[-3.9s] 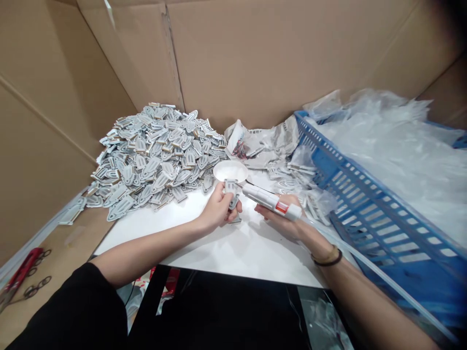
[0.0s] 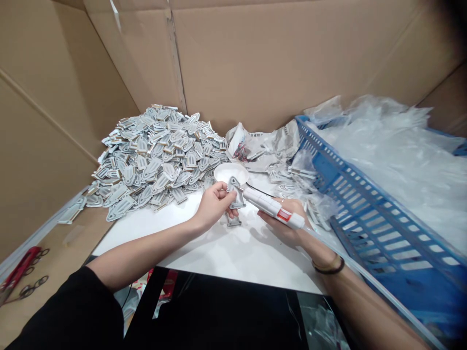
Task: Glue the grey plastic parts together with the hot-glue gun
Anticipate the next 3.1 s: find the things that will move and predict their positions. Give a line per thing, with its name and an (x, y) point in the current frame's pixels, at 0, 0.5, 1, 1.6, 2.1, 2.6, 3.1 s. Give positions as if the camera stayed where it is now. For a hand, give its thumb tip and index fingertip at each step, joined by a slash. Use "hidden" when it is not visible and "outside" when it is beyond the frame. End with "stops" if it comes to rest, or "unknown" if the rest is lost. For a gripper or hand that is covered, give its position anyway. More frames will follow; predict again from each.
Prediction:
white hot-glue gun: hidden hidden (274, 206) (278, 204) (282, 200) stops
grey arch-shaped plastic part: (235, 193) (236, 194) (235, 192) (236, 191) (240, 197) (234, 193) (164, 159)
left hand: (242, 192)/(232, 195) (243, 192)/(232, 196) (242, 190)/(233, 195) (242, 192)/(236, 193) (249, 202)/(242, 197) (238, 198)/(235, 198) (170, 159)/(160, 157)

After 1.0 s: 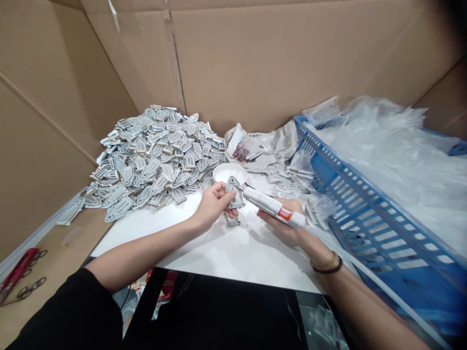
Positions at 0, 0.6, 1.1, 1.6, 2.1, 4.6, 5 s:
white hot-glue gun: (272, 206) (277, 204) (280, 200) (280, 199) (279, 198) hidden (267, 209)
grey arch-shaped plastic part: (234, 193) (235, 192) (239, 197) (233, 194) (163, 159) hidden hidden
grey arch-shaped plastic part: (232, 219) (232, 219) (232, 219) (232, 219) (232, 219) (226, 196) (223, 196)
left hand: (241, 191)/(232, 195) (241, 192)/(235, 193) (248, 202)/(241, 198) (237, 199)/(234, 198) (169, 160)/(159, 157) (234, 196)/(234, 195) (229, 192)/(228, 197)

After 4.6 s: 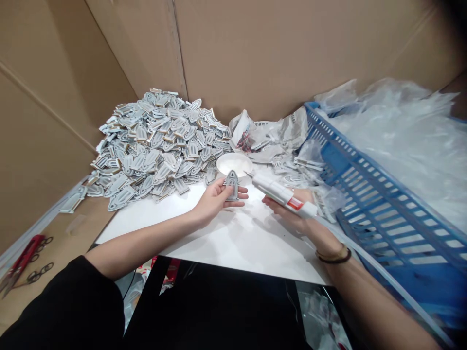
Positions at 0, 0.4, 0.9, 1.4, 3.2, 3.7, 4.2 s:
grey arch-shaped plastic part: (231, 186) (228, 187) (233, 185) (234, 186) (229, 184) (233, 195) (234, 195)

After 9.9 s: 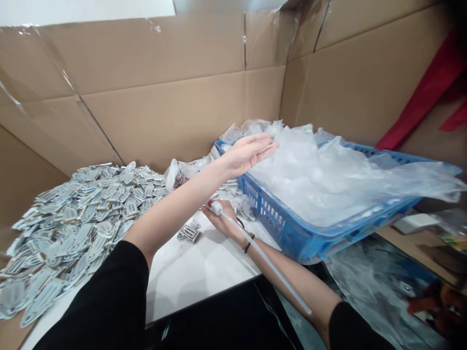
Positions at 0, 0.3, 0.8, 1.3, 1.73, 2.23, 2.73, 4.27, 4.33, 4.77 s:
grey arch-shaped plastic part: (192, 228) (192, 228) (188, 230) (179, 234) (180, 234) (170, 236) stops
grey arch-shaped plastic part: (188, 234) (188, 234) (186, 237) (177, 246) (176, 245) (166, 250) stops
left hand: (267, 143)/(270, 137) (206, 144)/(207, 139) (186, 240)/(191, 230) (185, 246)/(183, 247) (191, 252)/(190, 237) (181, 218)/(183, 215) (176, 210)/(181, 208) (169, 210)/(175, 212) (170, 215)/(177, 218) (175, 229)/(178, 230)

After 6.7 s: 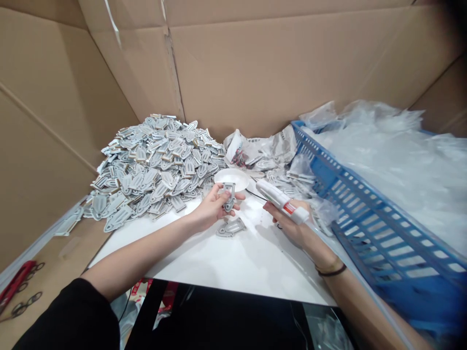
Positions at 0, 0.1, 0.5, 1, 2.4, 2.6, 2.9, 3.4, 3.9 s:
white hot-glue gun: hidden (281, 200) (279, 201) (279, 203) (267, 212) (268, 214) (271, 211) (280, 206) (270, 213)
left hand: (233, 189)/(230, 190) (230, 189)/(232, 192) (238, 193)/(237, 196) (234, 191)/(231, 195) (239, 196)/(233, 196) (239, 196)/(232, 194) (236, 201)/(231, 195) (235, 194)/(228, 201) (241, 200)/(238, 201)

